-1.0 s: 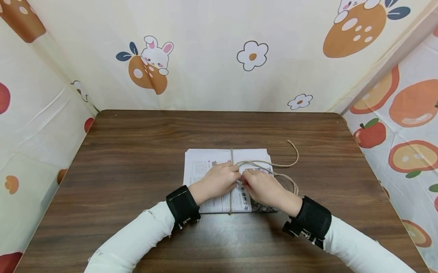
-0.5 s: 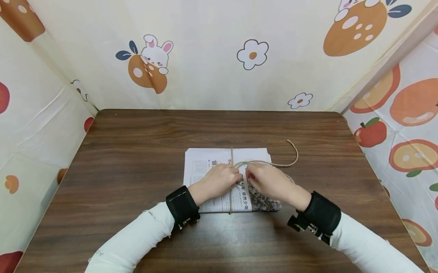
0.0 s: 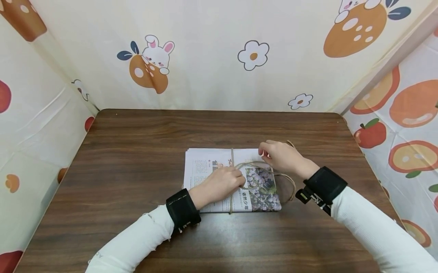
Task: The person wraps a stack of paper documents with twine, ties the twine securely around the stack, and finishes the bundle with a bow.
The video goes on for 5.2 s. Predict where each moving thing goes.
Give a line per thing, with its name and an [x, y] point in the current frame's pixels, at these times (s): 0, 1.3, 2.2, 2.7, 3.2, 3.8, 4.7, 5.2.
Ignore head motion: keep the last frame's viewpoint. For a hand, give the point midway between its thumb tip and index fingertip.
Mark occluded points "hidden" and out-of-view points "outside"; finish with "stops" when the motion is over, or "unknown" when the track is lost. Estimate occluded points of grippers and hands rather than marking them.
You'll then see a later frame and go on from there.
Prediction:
tan jute twine: [240, 166] [236, 168] [234, 171] stops
left hand: [242, 186] [247, 194] [243, 218] [243, 231] [239, 208] [205, 180] [191, 166] [225, 186]
right hand: [263, 157] [256, 160] [264, 150] [265, 147] [264, 150] [262, 152] [259, 154] [249, 159]

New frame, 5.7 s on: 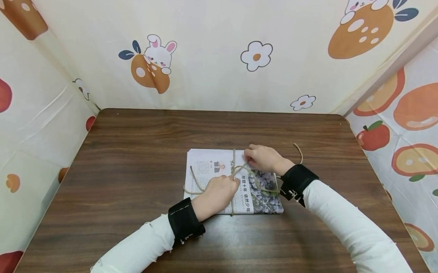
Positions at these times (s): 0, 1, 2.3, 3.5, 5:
left hand: [233, 189] [215, 205] [227, 202] [229, 212] [214, 208]

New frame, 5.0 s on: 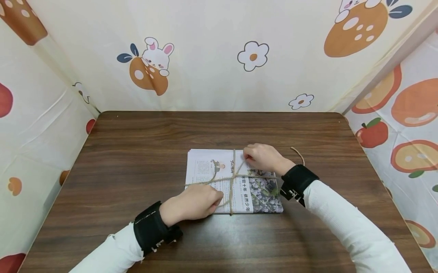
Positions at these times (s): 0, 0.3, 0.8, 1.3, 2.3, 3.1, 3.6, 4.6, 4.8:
left hand: [213, 207] [210, 197] [205, 186] [205, 169] [215, 163] [223, 160] [233, 160] [233, 162] [233, 164]
right hand: [246, 160] [249, 159] [250, 159] [256, 159] [262, 154] [269, 140] [267, 131] [256, 142] [257, 145]

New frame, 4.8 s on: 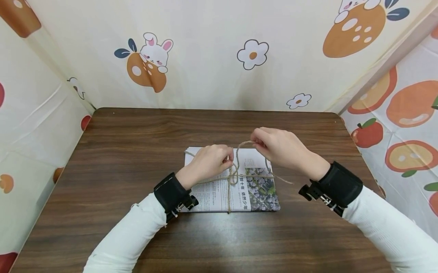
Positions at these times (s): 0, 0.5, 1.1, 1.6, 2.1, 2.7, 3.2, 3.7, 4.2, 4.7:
left hand: [231, 162] [229, 162] [225, 165] [223, 166] [223, 165] [221, 166] [223, 168] [229, 169] [229, 164] [234, 156]
right hand: [256, 144] [257, 149] [243, 164] [233, 175] [227, 199] [242, 173] [244, 168] [245, 168] [247, 168] [251, 166]

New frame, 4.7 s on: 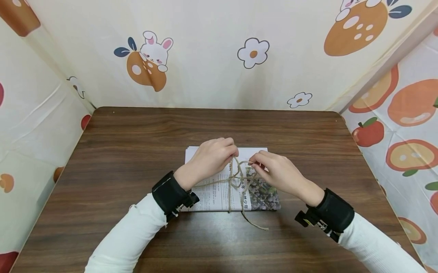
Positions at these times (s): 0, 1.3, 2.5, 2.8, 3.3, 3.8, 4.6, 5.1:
tan jute twine: [237, 176] [241, 178] [246, 179] stops
left hand: [234, 155] [238, 166] [242, 182] [245, 185] [248, 184] [247, 178] [247, 171] [247, 170]
right hand: [252, 166] [263, 165] [259, 166] [259, 167] [257, 169] [255, 174] [259, 169] [252, 177]

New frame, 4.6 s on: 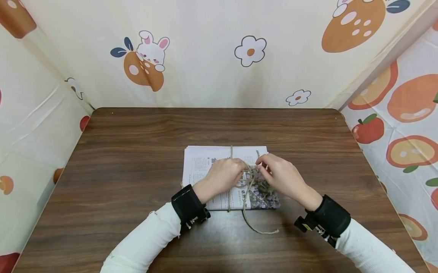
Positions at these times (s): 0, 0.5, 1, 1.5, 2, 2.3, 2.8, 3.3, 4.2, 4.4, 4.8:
tan jute twine: [246, 177] [246, 178] [246, 179] [246, 178] [247, 178] [246, 178] [245, 179] [243, 179] [239, 179] [237, 179] [233, 177]
left hand: [245, 170] [246, 169] [244, 168] [241, 168] [244, 168] [244, 171] [240, 173] [238, 175] [227, 174] [222, 172] [212, 172]
right hand: [258, 167] [250, 176] [250, 178] [250, 179] [251, 180] [250, 180] [255, 174] [251, 176] [256, 172] [259, 170] [262, 167]

